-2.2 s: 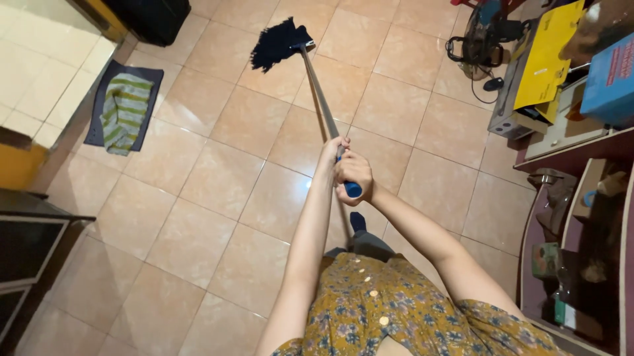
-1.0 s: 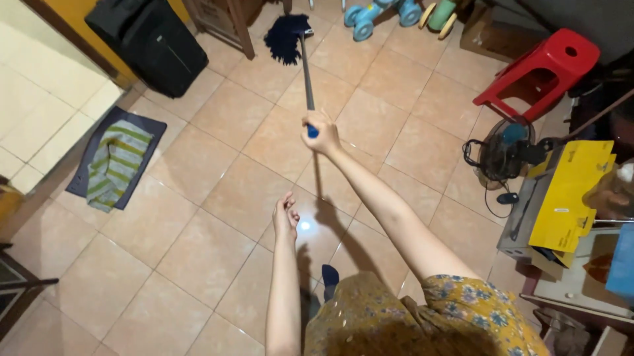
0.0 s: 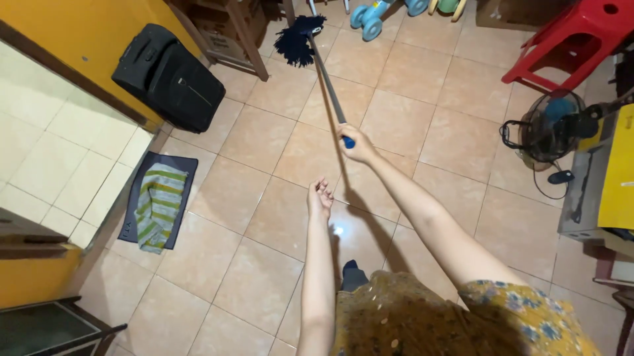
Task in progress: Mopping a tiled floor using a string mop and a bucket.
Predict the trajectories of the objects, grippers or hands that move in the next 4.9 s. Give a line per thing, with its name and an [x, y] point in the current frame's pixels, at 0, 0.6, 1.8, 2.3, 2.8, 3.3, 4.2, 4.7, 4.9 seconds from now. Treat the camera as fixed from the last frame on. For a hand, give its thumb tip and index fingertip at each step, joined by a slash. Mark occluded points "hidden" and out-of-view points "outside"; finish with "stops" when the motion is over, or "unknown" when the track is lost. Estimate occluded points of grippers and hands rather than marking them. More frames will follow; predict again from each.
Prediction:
dark blue string mop with metal pole: [325, 77] [314, 111] [302, 89] [326, 100] [328, 108] [376, 166] [461, 183] [428, 103] [428, 83]
left hand: [316, 177]/[323, 174] [330, 137]/[331, 137] [303, 184]/[308, 176] [327, 170]/[335, 163] [333, 166]/[344, 165] [396, 187]/[397, 179] [470, 215]/[471, 216] [387, 179]/[389, 181] [376, 178]/[379, 181]
right hand: [340, 140]/[339, 137] [333, 199]/[333, 194] [319, 152]/[319, 152] [346, 169]/[350, 166] [350, 186]/[352, 184] [412, 263]/[418, 263] [499, 292]/[506, 296] [435, 173]/[438, 174] [431, 142]/[434, 144]

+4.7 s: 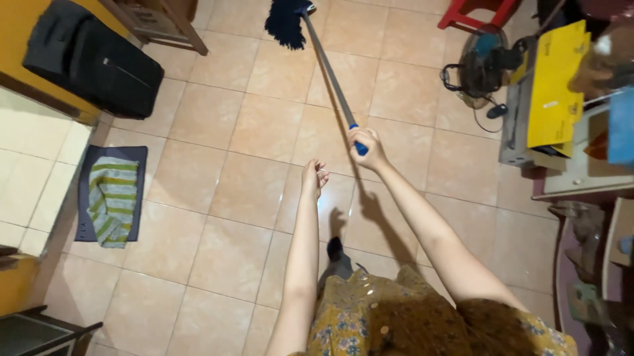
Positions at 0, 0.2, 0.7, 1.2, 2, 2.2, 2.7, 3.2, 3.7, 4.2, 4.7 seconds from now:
dark blue string mop with metal pole: [330, 73] [327, 52] [301, 65] [299, 66] [284, 75] [283, 82] [279, 49] [262, 12] [271, 50] [293, 33] [326, 88]
left hand: [315, 156]/[319, 158] [305, 157]/[310, 159] [304, 145]/[310, 146] [300, 147]/[308, 148] [302, 110]/[304, 107] [304, 114]/[306, 113] [289, 127]/[298, 128] [277, 141]/[282, 138] [284, 140]/[291, 138] [281, 146]/[285, 144] [350, 136]/[349, 137]
right hand: [351, 144]/[352, 145] [344, 113]/[346, 115] [308, 145]/[311, 146] [302, 151]/[309, 145] [304, 175]/[305, 170] [309, 175]/[310, 170] [308, 124]/[308, 118] [276, 80]/[275, 75] [285, 131]/[289, 127] [312, 107]/[315, 101] [364, 174]/[365, 170]

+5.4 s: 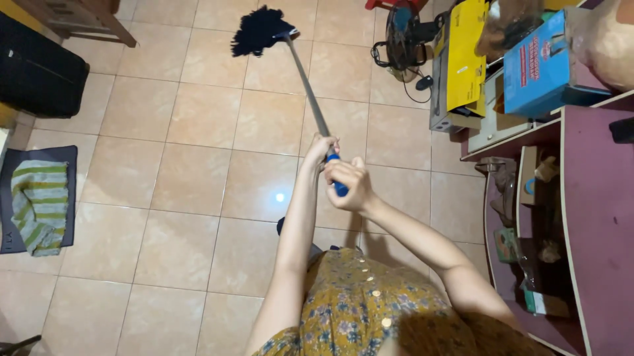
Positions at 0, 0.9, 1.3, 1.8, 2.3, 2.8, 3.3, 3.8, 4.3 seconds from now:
dark blue string mop with metal pole: [311, 96] [273, 21] [260, 29] [289, 8] [287, 52] [334, 89] [342, 61] [330, 16] [322, 54]
left hand: [338, 138]/[338, 138] [246, 125]/[250, 125] [278, 97]/[282, 96] [260, 121]/[264, 116] [307, 98]/[308, 106] [354, 127]/[359, 124] [337, 111]/[342, 115] [297, 111]/[301, 111] [338, 91]/[341, 88]
right hand: [332, 183]/[333, 183] [280, 89]/[279, 86] [272, 111]/[273, 108] [304, 69]/[306, 68] [291, 127]/[291, 126] [345, 167]/[345, 168] [330, 141]/[332, 139] [323, 94]/[324, 91] [312, 127]/[313, 124]

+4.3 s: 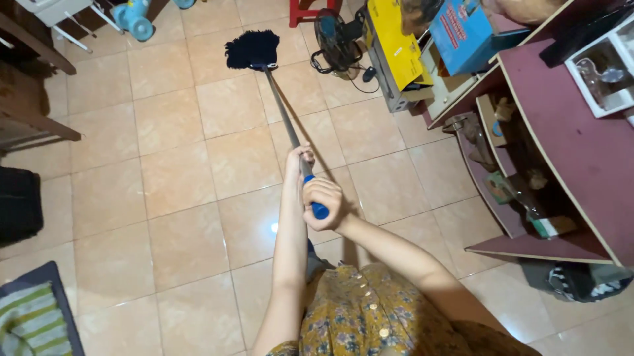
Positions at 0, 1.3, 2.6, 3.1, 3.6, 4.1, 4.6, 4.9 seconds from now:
dark blue string mop with metal pole: [285, 119] [260, 80] [258, 132] [262, 194] [216, 263] [205, 257] [194, 183] [181, 192]
left hand: [309, 140]/[310, 135] [250, 144]/[259, 145] [269, 152]/[287, 149] [270, 215]/[270, 213] [239, 274]/[238, 270] [230, 264]/[241, 260] [234, 282]/[235, 278] [228, 281]/[226, 273]
right hand: [309, 206]/[310, 204] [274, 158]/[275, 158] [273, 223]/[277, 218] [283, 316]/[286, 309] outside outside/[260, 354] [235, 215]/[226, 209] [221, 231]/[216, 227]

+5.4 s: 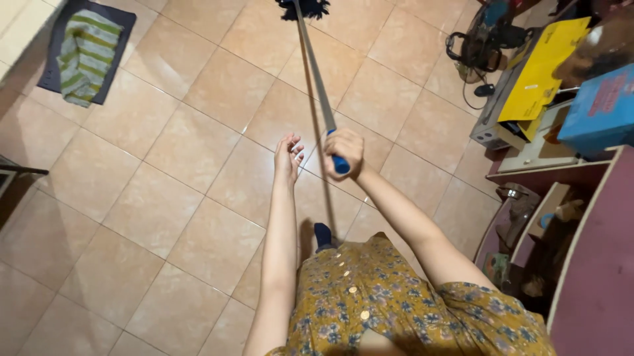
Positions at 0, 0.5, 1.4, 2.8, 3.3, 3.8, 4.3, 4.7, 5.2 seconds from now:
dark blue string mop with metal pole: [316, 74] [296, 53] [314, 126] [280, 294] [232, 236] [231, 158] [281, 169] [274, 90] [273, 173]
left hand: [289, 136]/[293, 132] [251, 168]/[256, 165] [288, 159]/[292, 157] [291, 274]/[293, 269] [253, 249]/[267, 246] [232, 217]/[244, 213] [284, 164]/[290, 165] [253, 191]/[264, 188] [292, 189]/[297, 183]
right hand: [327, 156]/[330, 153] [298, 113]/[296, 104] [322, 207]/[324, 207] outside [253, 353]/outside [255, 239]/[251, 238] [310, 253]/[313, 252] [307, 153]/[308, 150] [314, 274]/[315, 274]

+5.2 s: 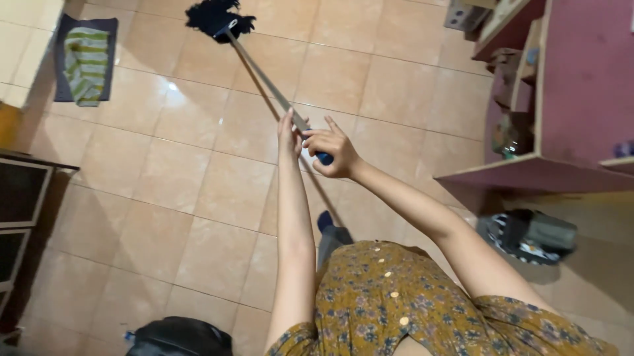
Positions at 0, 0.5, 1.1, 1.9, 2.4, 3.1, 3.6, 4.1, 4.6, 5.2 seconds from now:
dark blue string mop with metal pole: [266, 79] [333, 156] [390, 167] [483, 168] [489, 120] [462, 174] [520, 236] [574, 250] [571, 282] [611, 284]
left hand: [288, 109]/[292, 107] [352, 157]/[351, 155] [386, 178]/[390, 188] [401, 154]/[406, 153] [392, 177]/[398, 176] [456, 177]/[452, 184] [495, 227]/[493, 228] [469, 216]/[467, 207] [467, 214]/[465, 207] [491, 231]/[483, 238]
right hand: [317, 157]/[317, 154] [399, 264]/[400, 264] [393, 287]/[399, 290] [475, 262]/[482, 264] [480, 189]/[485, 192] [486, 278]/[493, 283] outside [519, 296]/[525, 303] [510, 333]/[514, 338] [547, 319]/[557, 327]

